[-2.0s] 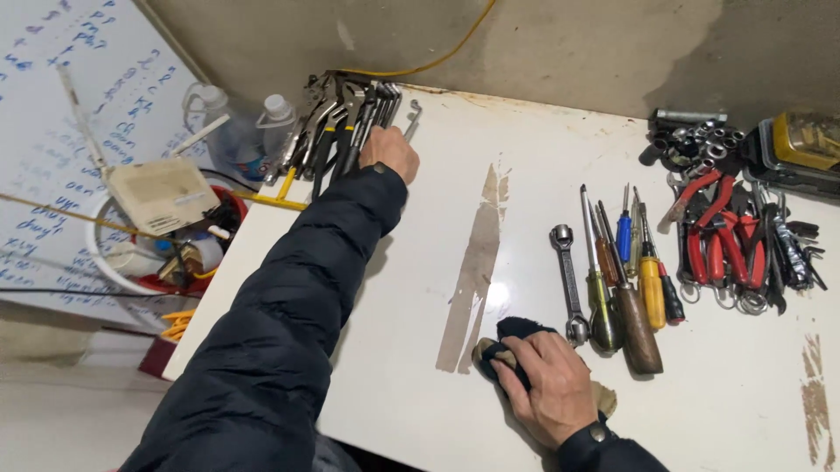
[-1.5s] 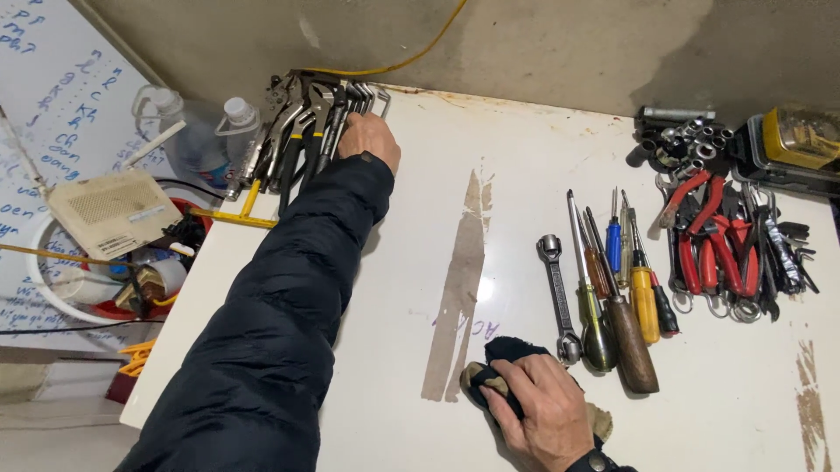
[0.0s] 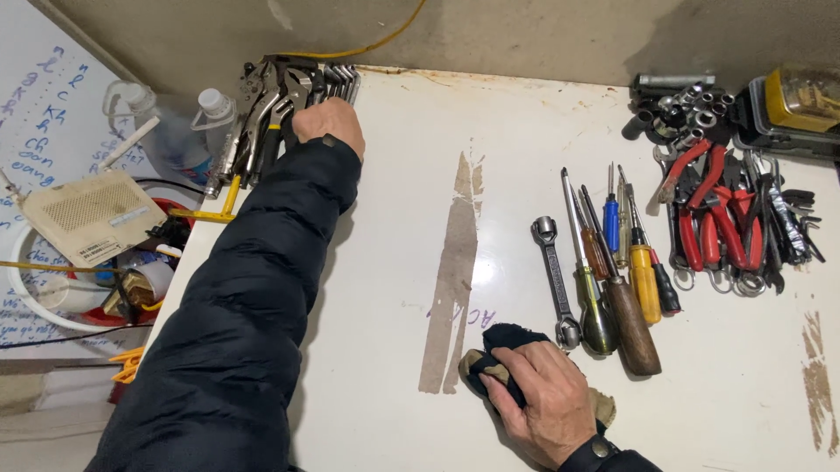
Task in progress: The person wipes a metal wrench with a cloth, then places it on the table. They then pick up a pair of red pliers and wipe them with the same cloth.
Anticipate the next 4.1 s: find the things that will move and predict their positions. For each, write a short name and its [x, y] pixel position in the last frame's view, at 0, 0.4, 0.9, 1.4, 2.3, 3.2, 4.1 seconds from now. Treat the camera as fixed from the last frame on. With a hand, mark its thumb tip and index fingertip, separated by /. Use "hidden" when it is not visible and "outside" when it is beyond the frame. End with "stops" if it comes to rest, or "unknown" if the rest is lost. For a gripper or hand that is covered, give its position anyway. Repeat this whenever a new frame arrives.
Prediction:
silver offset ring wrench: [353, 92] [356, 88] [355, 90] [354, 89] [343, 116] stops
black and tan camouflage cloth: [505, 359] [506, 359] [506, 357] [506, 354] [522, 362] [522, 417] [529, 397]
left hand: [338, 141]/[344, 142] [339, 131]/[345, 120] [342, 131]/[331, 110] [346, 133]/[347, 125] [496, 386]/[488, 373] outside/[488, 465] [298, 256]/[347, 271]
right hand: [483, 376]/[494, 353] [485, 375]/[494, 353] [485, 374]/[496, 352] [485, 372]/[495, 352] [489, 376]/[500, 354] [543, 438]/[566, 431] [564, 460]/[570, 455]

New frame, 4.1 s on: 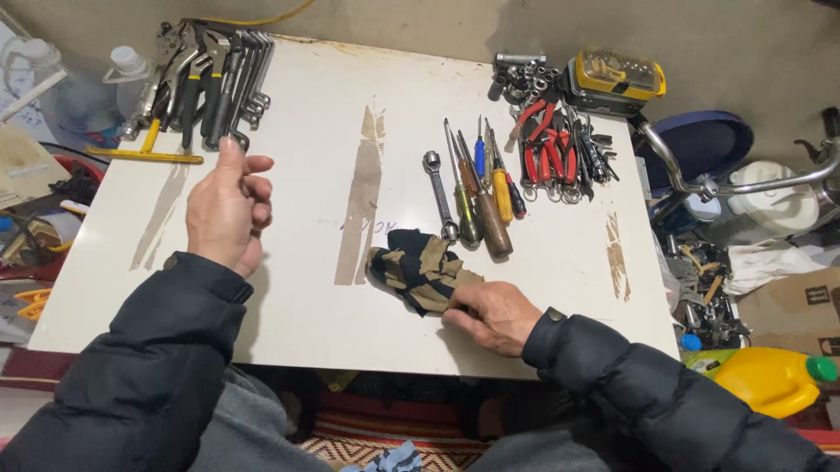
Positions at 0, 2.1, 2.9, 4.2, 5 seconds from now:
left hand: [226, 140]/[268, 161] [284, 158]/[311, 185] [303, 172]/[314, 190] [308, 176]/[316, 193] [314, 182]/[322, 196]
right hand: [446, 313]/[452, 313] [571, 431]/[592, 419] [481, 234]/[492, 228] [487, 238]/[506, 224] [471, 241]/[489, 229]

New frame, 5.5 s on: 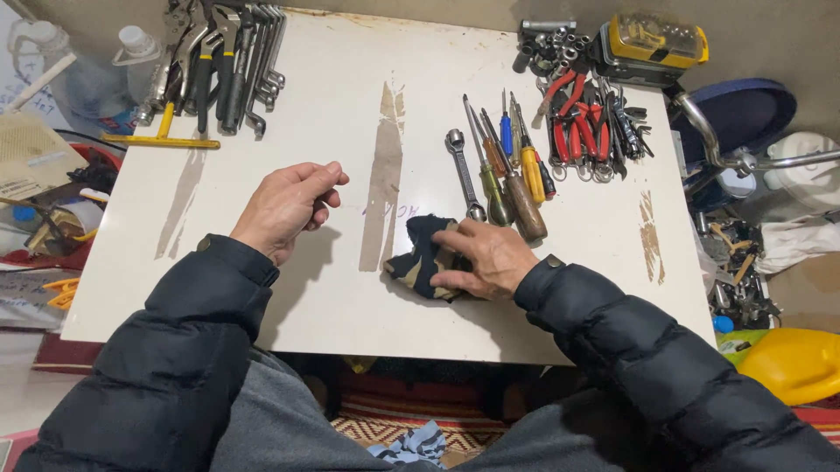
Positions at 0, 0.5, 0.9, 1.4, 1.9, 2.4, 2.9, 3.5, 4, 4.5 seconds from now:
black and tan camouflage cloth: [427, 258] [440, 262] [456, 261] stops
large red-handled pliers: [564, 90] [564, 90] [564, 90] [564, 90] [564, 90] [566, 84] [567, 83] [609, 76] [654, 83] [472, 177]
left hand: [336, 165]/[345, 181] [398, 216]/[391, 214] [417, 275]/[420, 261] [411, 278]/[407, 263] [409, 273]/[401, 256] [403, 268]/[397, 254] [403, 268]/[397, 255] [410, 267]/[399, 255] [426, 259]/[415, 256] [444, 190]/[444, 214]
right hand: [432, 277]/[441, 241] [470, 261]/[454, 242] [481, 236]/[481, 229] [540, 178]/[554, 169] [543, 141]/[562, 111] [555, 116]/[560, 113] [560, 111]/[571, 98] [637, 101]/[621, 98] [674, 119]/[671, 106] [517, 215]/[506, 204]

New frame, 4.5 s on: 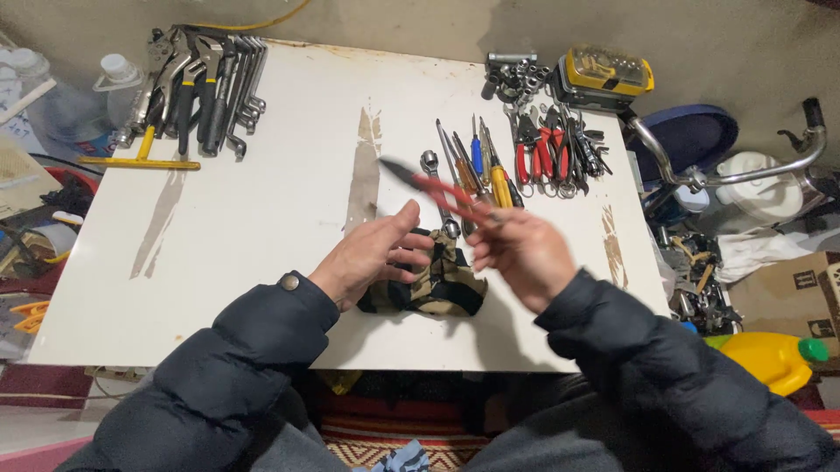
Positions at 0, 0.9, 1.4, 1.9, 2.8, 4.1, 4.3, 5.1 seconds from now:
black and tan camouflage cloth: [430, 278] [430, 278] [430, 278] [430, 278] [430, 278] [413, 266] [444, 274] [431, 193]
large red-handled pliers: [444, 191] [326, 203] [339, 228] [343, 230] [348, 232] [359, 228] [362, 229] [390, 253]
bunch of small red-handled pliers: [541, 151] [541, 151] [537, 139] [530, 136] [518, 141] [412, 171] stops
left hand: [415, 202]/[418, 227] [344, 209]/[344, 208] [356, 232]/[353, 240] [358, 231]/[356, 243] [370, 230]/[367, 240] [391, 231]/[390, 233] [391, 235]/[390, 229] [403, 277]/[419, 244]
right hand: [487, 226]/[476, 217] [511, 182]/[520, 181] [527, 152]/[553, 155] [533, 159]/[548, 160] [523, 158]/[537, 158] [421, 308]/[409, 261] [446, 282]/[440, 249] [455, 192]/[455, 181]

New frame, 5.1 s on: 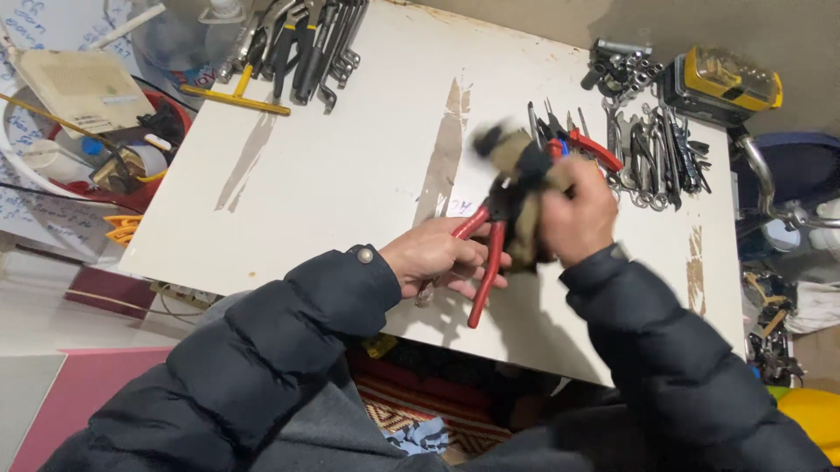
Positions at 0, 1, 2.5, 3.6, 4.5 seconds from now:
black and tan camouflage cloth: [520, 181] [495, 210] [522, 217] [509, 227] [548, 208]
large red-handled pliers: [487, 236] [484, 259] [481, 248] [477, 256] [499, 244]
left hand: [483, 263]/[499, 232] [495, 248]/[502, 227] [498, 247]/[503, 245] [498, 247]/[502, 247] [507, 262]/[514, 258]
right hand: [547, 185]/[549, 173] [514, 221]/[518, 208] [509, 208]/[517, 187] [499, 224]/[503, 205] [548, 184]/[555, 172]

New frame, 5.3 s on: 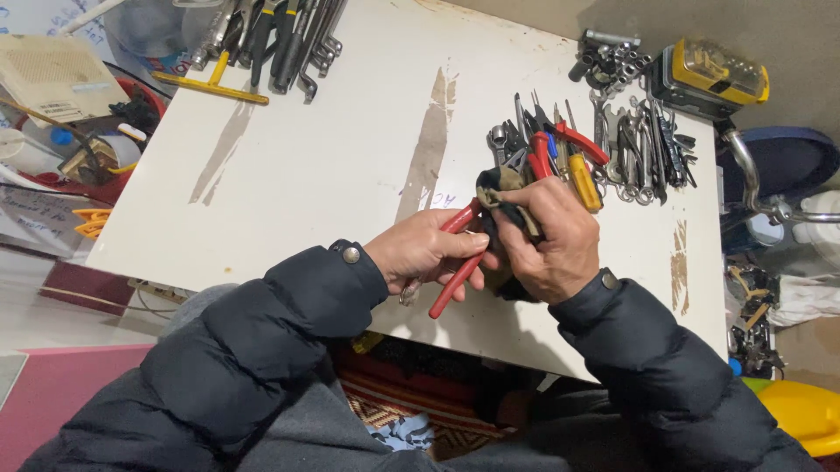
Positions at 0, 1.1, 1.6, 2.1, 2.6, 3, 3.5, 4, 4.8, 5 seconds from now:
black and tan camouflage cloth: [505, 212] [492, 219] [491, 216] [508, 218] [487, 210] [490, 211] [520, 214] [510, 217] [509, 221] [492, 221]
large red-handled pliers: [466, 236] [463, 225] [465, 227] [469, 221] [460, 225] [460, 227] [476, 205] [474, 219] [472, 226] [460, 234]
left hand: [489, 240]/[495, 237] [459, 244]/[463, 239] [454, 246]/[455, 236] [459, 245]/[470, 229] [455, 244]/[457, 224] [447, 249]/[453, 208] [461, 247]/[469, 230] [471, 253]/[477, 249] [469, 250]/[473, 230] [464, 252]/[470, 234]
right hand: [502, 206]/[506, 194] [495, 198]/[491, 178] [485, 199]/[485, 185] [520, 185]/[521, 169] [488, 199]/[487, 185] [490, 194]/[488, 183] [538, 171]/[534, 159] [524, 175]/[527, 169] [512, 174]/[513, 162] [490, 198]/[489, 186]

